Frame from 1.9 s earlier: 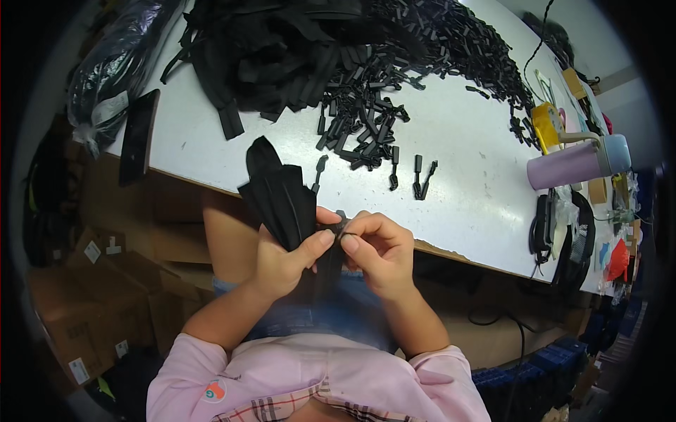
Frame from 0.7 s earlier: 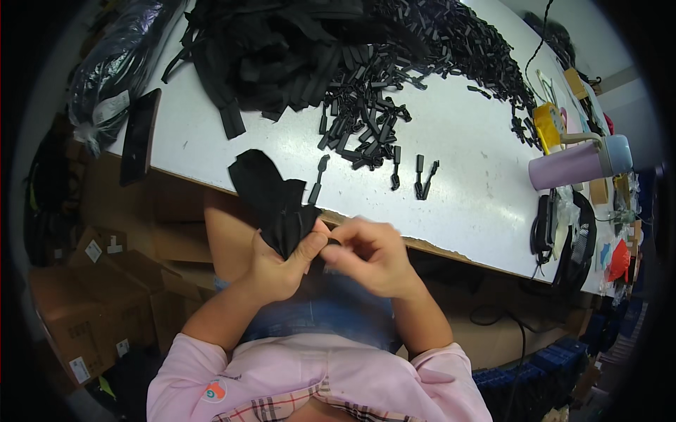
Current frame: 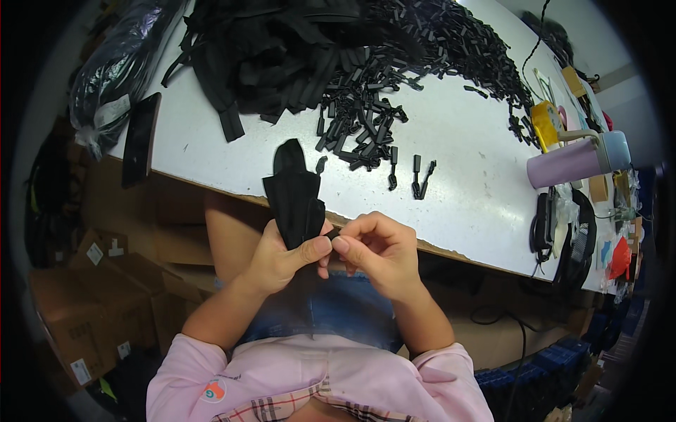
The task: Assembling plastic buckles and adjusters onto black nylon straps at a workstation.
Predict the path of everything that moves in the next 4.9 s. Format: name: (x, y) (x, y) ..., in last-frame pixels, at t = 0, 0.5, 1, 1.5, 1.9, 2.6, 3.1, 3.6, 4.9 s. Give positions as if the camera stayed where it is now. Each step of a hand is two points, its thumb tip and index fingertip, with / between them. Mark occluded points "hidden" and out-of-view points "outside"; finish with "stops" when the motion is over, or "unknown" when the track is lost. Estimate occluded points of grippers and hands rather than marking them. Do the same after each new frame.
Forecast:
bundle of black straps: (297, 209) (315, 277) (302, 204) (311, 213) (294, 210) (293, 211) (293, 211) (275, 194) (291, 202)
black zipper slider with pull tab: (393, 169) (393, 169) (406, 173) (347, 224) (346, 212) (347, 222) (341, 220) hidden hidden
left hand: (330, 241)/(331, 233) (337, 257)/(337, 242) (337, 230)/(336, 223) (342, 239)/(338, 229) (336, 233)/(336, 217) (335, 240)/(338, 225) (334, 237)/(335, 225) (310, 209)/(316, 213) (324, 230)/(327, 222)
right hand: (345, 241)/(345, 238) (348, 243)/(346, 238) (393, 203)/(395, 190) (361, 239)/(360, 229) (347, 237)/(351, 228) (348, 240)/(349, 236) (343, 242)/(342, 242) (313, 281)/(318, 269) (398, 213)/(409, 196)

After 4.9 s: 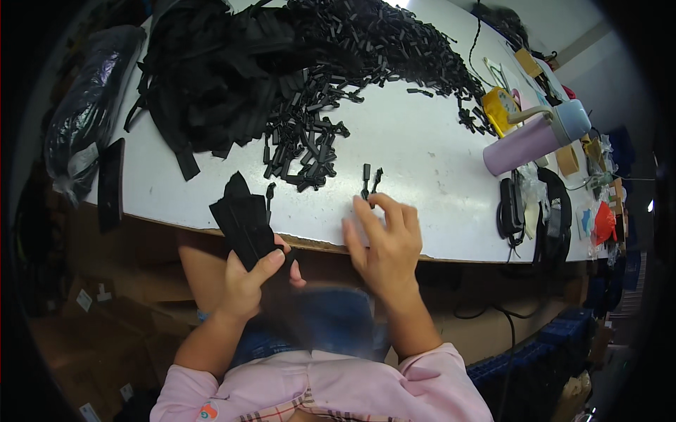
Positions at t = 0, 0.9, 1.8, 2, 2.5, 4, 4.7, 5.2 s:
bundle of black straps: (248, 230) (267, 232) (255, 233) (255, 236) (255, 233) (255, 242) (245, 227) (254, 235)
black zipper slider with pull tab: (365, 181) (305, 245) (301, 244) (301, 246) (297, 251) (291, 251) hidden hidden
left hand: (281, 252)/(284, 244) (301, 256)/(301, 248) (298, 255)/(297, 239) (295, 256)/(294, 237) (295, 261)/(295, 246) (294, 273)/(291, 266) (270, 240)/(276, 247) (289, 264)/(287, 257)
right hand: (352, 225)/(360, 208) (320, 257)/(320, 237) (312, 251)/(319, 229) (306, 259)/(310, 249) (304, 259)/(308, 256) (300, 268)/(299, 257) (286, 280)/(287, 264) (296, 257)/(293, 254)

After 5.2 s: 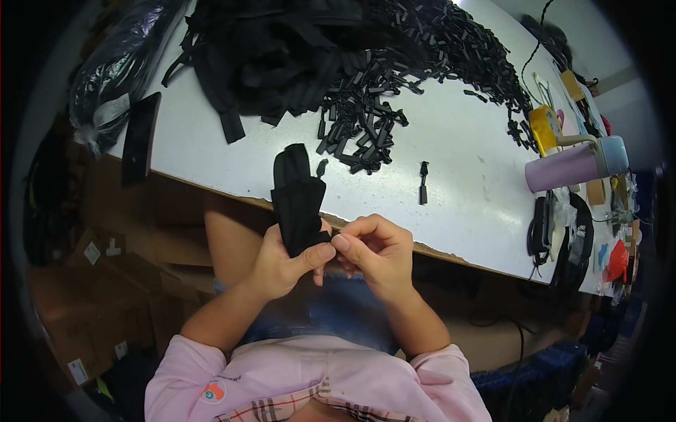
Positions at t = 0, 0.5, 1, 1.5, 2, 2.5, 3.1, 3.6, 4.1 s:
bundle of black straps: (299, 211) (294, 260) (307, 205) (311, 209) (313, 211) (299, 208) (290, 207) (297, 207) (289, 206)
black zipper slider with pull tab: hidden hidden (379, 181) (362, 215) (353, 225) (346, 210) (342, 230) stops
left hand: (334, 247)/(330, 239) (331, 253)/(329, 237) (332, 235)/(335, 226) (339, 241)/(341, 235) (339, 246)/(341, 236) (337, 239)/(336, 227) (331, 237)/(333, 220) (333, 237)/(336, 223) (327, 237)/(333, 230)
right hand: (341, 241)/(338, 237) (342, 239)/(340, 240) (380, 193)/(380, 185) (365, 225)/(358, 227) (363, 230)/(355, 230) (350, 224)/(352, 221) (348, 237)/(351, 233) (343, 238)/(347, 236) (340, 245)/(343, 238)

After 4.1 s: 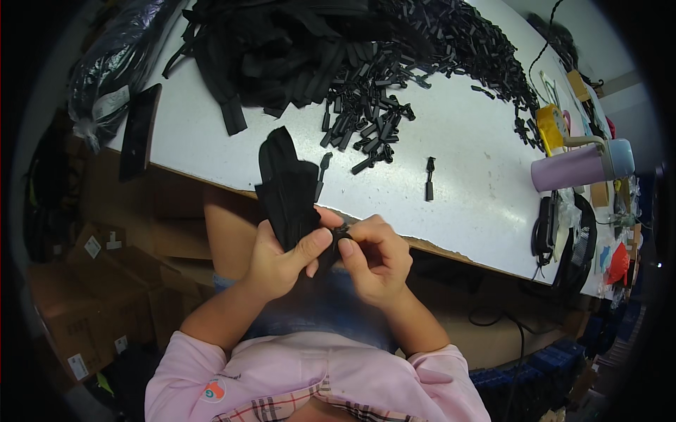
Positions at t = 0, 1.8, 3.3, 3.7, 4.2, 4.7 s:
bundle of black straps: (289, 200) (300, 186) (318, 195) (308, 211) (319, 268) (309, 201)
left hand: (329, 232)/(335, 226) (314, 227)/(325, 225) (328, 226)/(337, 242) (335, 252)/(338, 241) (354, 281)/(350, 259) (335, 232)/(335, 223)
right hand: (342, 241)/(345, 234) (294, 262)/(297, 258) (354, 220)/(360, 183) (350, 252)/(347, 244) (350, 251)/(347, 251) (410, 189)/(413, 179)

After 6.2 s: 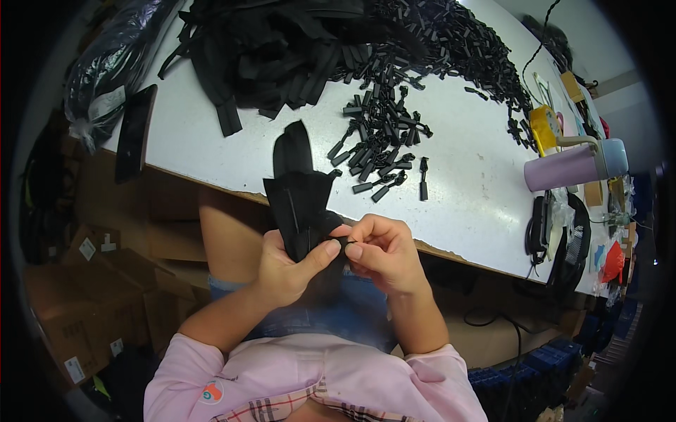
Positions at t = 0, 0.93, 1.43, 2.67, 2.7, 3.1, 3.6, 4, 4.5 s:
bundle of black straps: (301, 206) (296, 199) (296, 190) (307, 196) (306, 196) (303, 193) (318, 192) (321, 190) (297, 192)
black zipper slider with pull tab: (345, 241) (350, 227) hidden hidden hidden hidden hidden hidden hidden
black zipper slider with pull tab: (387, 189) (387, 189) (387, 189) (394, 192) (391, 194) (398, 168) (357, 222) (351, 218) (347, 220)
left hand: (335, 244)/(343, 228) (333, 235)/(336, 228) (314, 225)/(315, 221) (330, 227)/(331, 221) (333, 229)/(333, 222) (331, 227)/(331, 221) (343, 227)/(340, 219) (343, 232)/(341, 219) (337, 227)/(341, 208)
right hand: (349, 247)/(351, 246) (343, 246)/(347, 238) (317, 241)/(322, 213) (411, 177)/(417, 178) (413, 177)/(418, 179) (410, 176)/(409, 169) (363, 228)/(361, 215) (361, 227)/(362, 192) (349, 229)/(352, 221)

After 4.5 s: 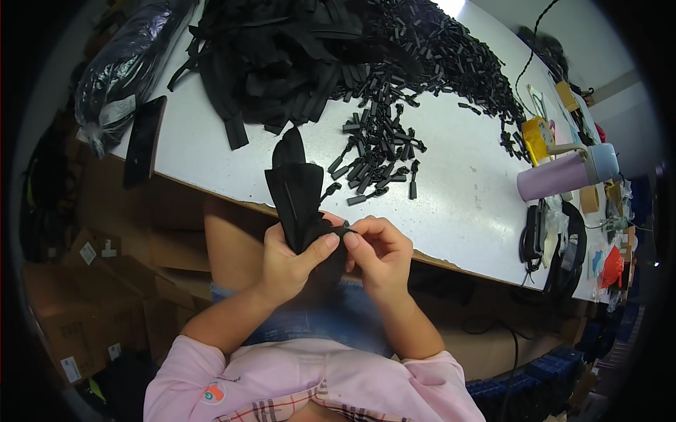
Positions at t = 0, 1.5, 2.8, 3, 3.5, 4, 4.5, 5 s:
bundle of black straps: (299, 203) (299, 203) (306, 199) (333, 233) (368, 275) (380, 291) (369, 276) (376, 250)
left hand: (336, 235)/(340, 218) (329, 238)/(334, 237) (316, 234)/(325, 240) (320, 277)/(345, 267) (344, 330)/(343, 330) (358, 338)/(362, 325) (351, 321)/(352, 317) (320, 284)/(323, 286)
right hand: (347, 238)/(350, 230) (341, 241)/(346, 237) (338, 318)/(334, 310) (344, 256)/(342, 248) (301, 258)/(280, 276) (307, 257)/(293, 276) (338, 243)/(313, 251) (438, 228)/(423, 225)

